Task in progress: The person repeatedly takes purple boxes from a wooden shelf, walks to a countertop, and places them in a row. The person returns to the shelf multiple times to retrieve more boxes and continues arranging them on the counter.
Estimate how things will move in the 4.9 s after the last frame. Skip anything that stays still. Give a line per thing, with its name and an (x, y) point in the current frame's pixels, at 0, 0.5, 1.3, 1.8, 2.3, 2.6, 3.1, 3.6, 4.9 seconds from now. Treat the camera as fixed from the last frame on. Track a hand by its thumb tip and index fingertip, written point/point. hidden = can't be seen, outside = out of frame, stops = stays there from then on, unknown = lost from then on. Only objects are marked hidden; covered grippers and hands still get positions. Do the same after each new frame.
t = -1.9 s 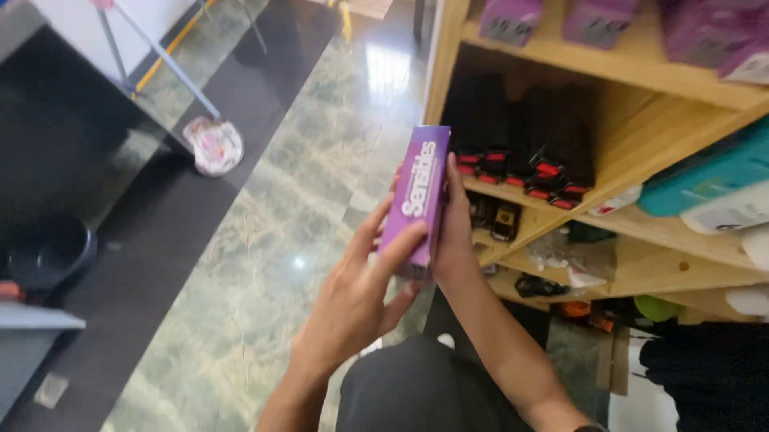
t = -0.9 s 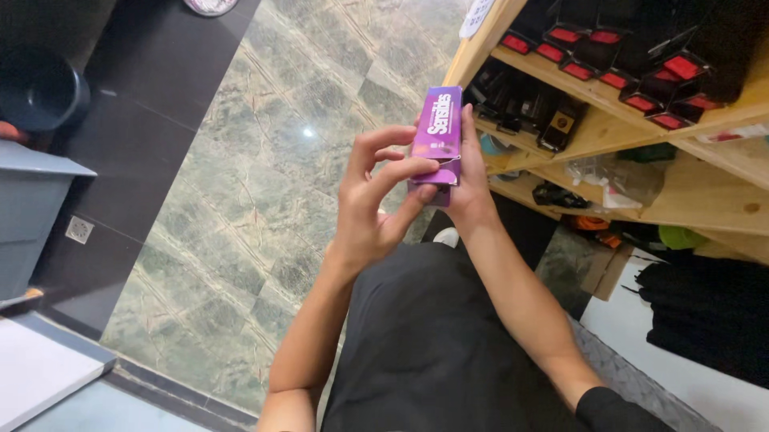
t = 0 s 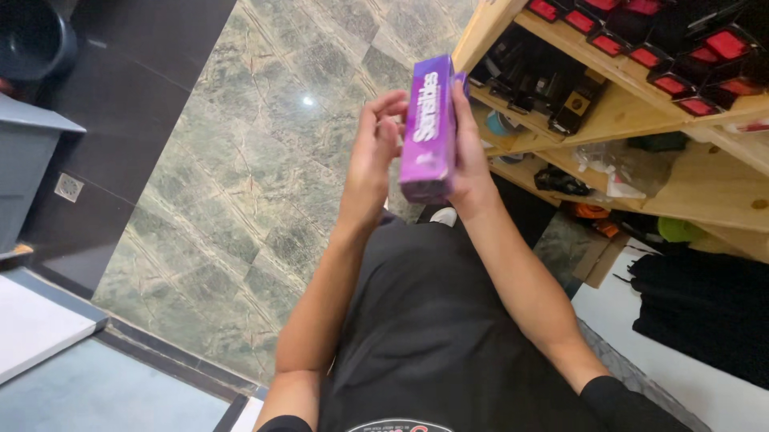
purple Sensibles box: (428, 127) (444, 116) (219, 118) (41, 16) outside outside outside outside hidden
purple Sensibles box with pen mark: (458, 86) (336, 125) (187, 114) (8, 21) outside outside outside outside hidden
left hand: (401, 131)/(415, 100) (340, 125)/(320, 98) (198, 121)/(152, 89) (18, 13)/outside outside outside outside outside outside
right hand: (461, 82)/(406, 83) (447, 71)/(411, 72) (214, 61)/(208, 49) outside outside outside outside outside outside

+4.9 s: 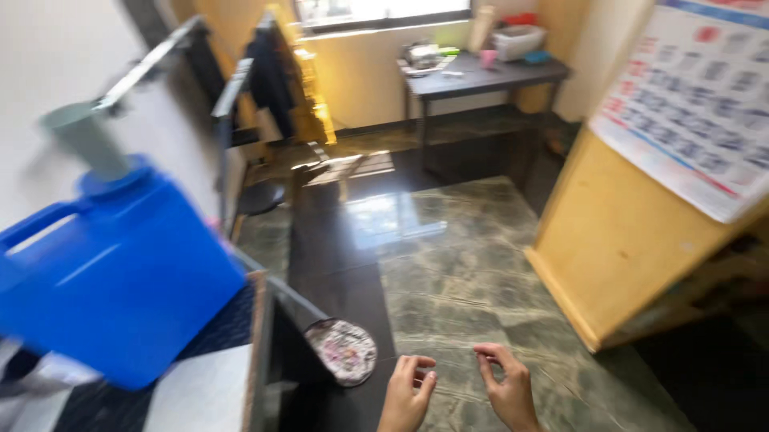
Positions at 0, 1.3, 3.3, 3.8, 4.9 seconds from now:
left hand: (432, 375)/(435, 368) outside outside outside outside
right hand: (481, 358)/(474, 354) outside outside outside outside

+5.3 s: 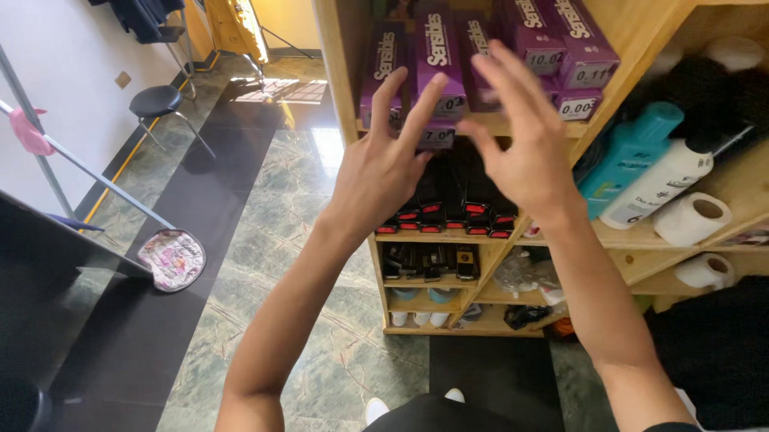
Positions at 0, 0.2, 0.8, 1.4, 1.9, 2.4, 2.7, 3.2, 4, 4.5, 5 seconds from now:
purple Sensibles 7.0 box: (435, 132) (437, 131) (471, 117) (476, 118) (480, 119) (468, 120) (467, 125) (310, 232) outside outside outside
purple Sensibles 7.0 box: (440, 62) (441, 59) (470, 86) (494, 104) (491, 91) (478, 97) (474, 105) (292, 228) outside outside outside
purple Sensibles 7.0 box: (477, 54) (477, 54) (484, 25) (511, 31) (512, 21) (500, 24) (489, 42) (351, 187) outside outside outside
left hand: (420, 151)/(436, 80) (426, 141)/(440, 66) (441, 110)/(476, 8) (514, 130)/outside (482, 104)/(502, 15) (469, 8)/(499, 45) (466, 14)/(492, 47) (307, 208)/(314, 60) outside outside outside
right hand: (449, 128)/(471, 58) (504, 117)/(514, 62) (484, 132)/(501, 115) (523, 107)/(530, 68) (515, 97)/(521, 47) (541, 38)/(513, 10) (518, 36)/(472, 35) (445, 188)/(409, 130) outside outside outside

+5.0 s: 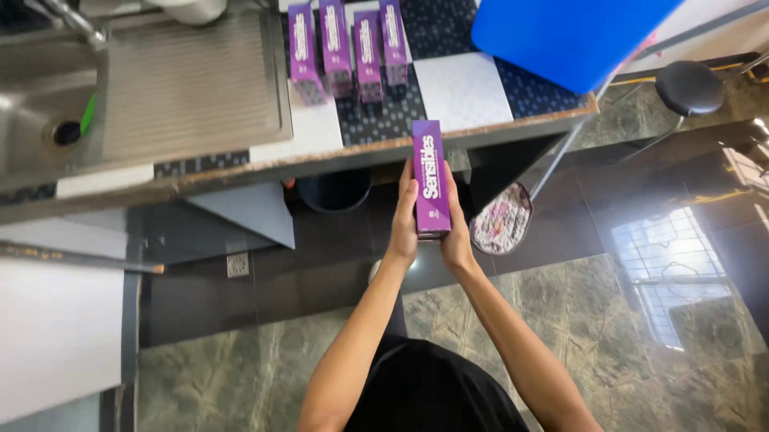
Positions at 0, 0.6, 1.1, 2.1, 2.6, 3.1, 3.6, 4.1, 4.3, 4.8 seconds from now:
purple Sensibles 7.0 box: (433, 233) (431, 107) (433, 65) hidden hidden hidden hidden hidden hidden hidden
purple Sensibles 7.0 box: (430, 175) (423, 0) outside outside hidden hidden hidden hidden hidden hidden
right hand: (445, 198)/(441, 165) (443, 62)/(442, 43) (451, 17)/(441, 6) (650, 310)/(721, 302) outside outside unknown

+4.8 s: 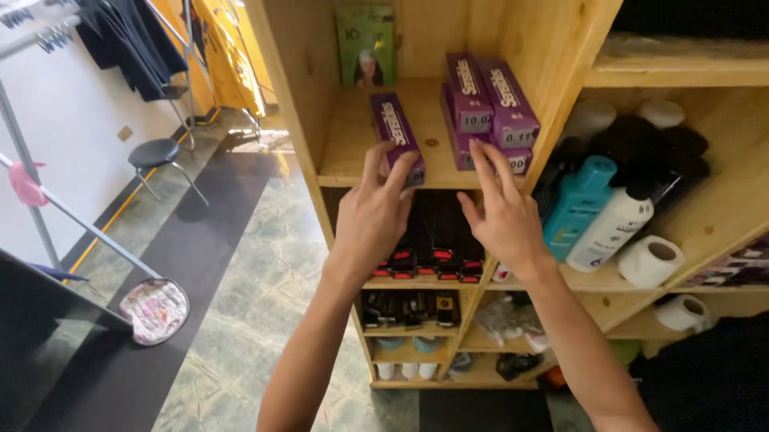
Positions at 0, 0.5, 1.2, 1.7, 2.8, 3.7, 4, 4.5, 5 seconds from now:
purple Sensibles 10.0 box: (395, 134) (388, 112) (388, 112) (388, 112) (388, 112) (388, 112) (388, 112) (367, 171) (375, 207)
purple Sensibles 10.0 box: (469, 91) (469, 91) (460, 96) (425, 130) (428, 178) (426, 174) (427, 158) (366, 150) (379, 197)
purple Sensibles 10.0 box: (463, 144) (468, 161) (466, 165) (486, 113) (424, 126) (430, 110) (434, 79) (370, 97) (379, 125)
left hand: (411, 194)/(417, 157) (450, 188)/(410, 121) (464, 135)/(477, 102) (437, 167)/(437, 137) (417, 119)/(400, 74) (439, 115)/(422, 111) (430, 93)/(425, 95) (373, 87)/(373, 90) (363, 121)/(386, 138)
right hand: (462, 191)/(468, 145) (461, 188)/(465, 156) (471, 178)/(467, 156) (495, 144)/(516, 116) (490, 98)/(463, 89) (440, 105)/(434, 115) (439, 83)/(423, 70) (371, 79)/(364, 90) (397, 108)/(371, 119)

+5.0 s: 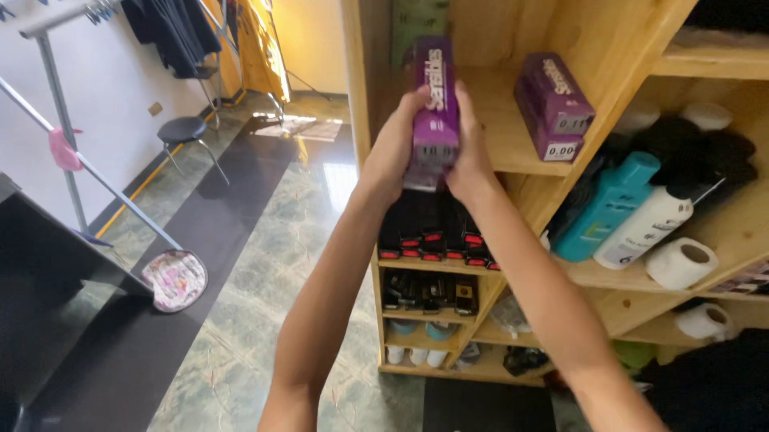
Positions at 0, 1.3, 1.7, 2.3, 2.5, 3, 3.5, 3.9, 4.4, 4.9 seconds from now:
purple Sensibles 10.0 box: (423, 182) hidden (405, 240) hidden hidden hidden hidden hidden (419, 223) (419, 223)
purple Sensibles 10.0 box: (430, 172) (421, 247) (406, 231) hidden hidden hidden hidden hidden (422, 211) (422, 211)
purple Sensibles 10.0 box: (435, 102) (421, 209) (406, 198) (421, 188) stops
purple Sensibles 0.11 box: (559, 92) hidden hidden hidden (556, 128) (518, 108) (474, 125) (463, 147) (462, 156) (469, 177)
purple Sensibles 0.00 box: (553, 139) (553, 139) (553, 139) (553, 139) (553, 139) (559, 120) (542, 127) (488, 105) (468, 114) (472, 128)
left hand: (425, 95)/(442, 114) (412, 196)/(402, 179) (393, 181)/(404, 181) (486, 195)/(493, 175) (544, 145)/(546, 130) (484, 149)/(517, 114) (457, 170)/(465, 134) (457, 169)/(456, 127) (440, 73)/(440, 96) (471, 119)/(472, 116)
right hand: (454, 87)/(424, 97) (436, 194)/(412, 195) (422, 182)/(403, 183) (521, 190)/(525, 172) (554, 177)/(585, 139) (554, 173)/(563, 155) (538, 167)/(542, 127) (484, 130)/(497, 83) (515, 82)/(506, 77) (501, 108)/(467, 112)

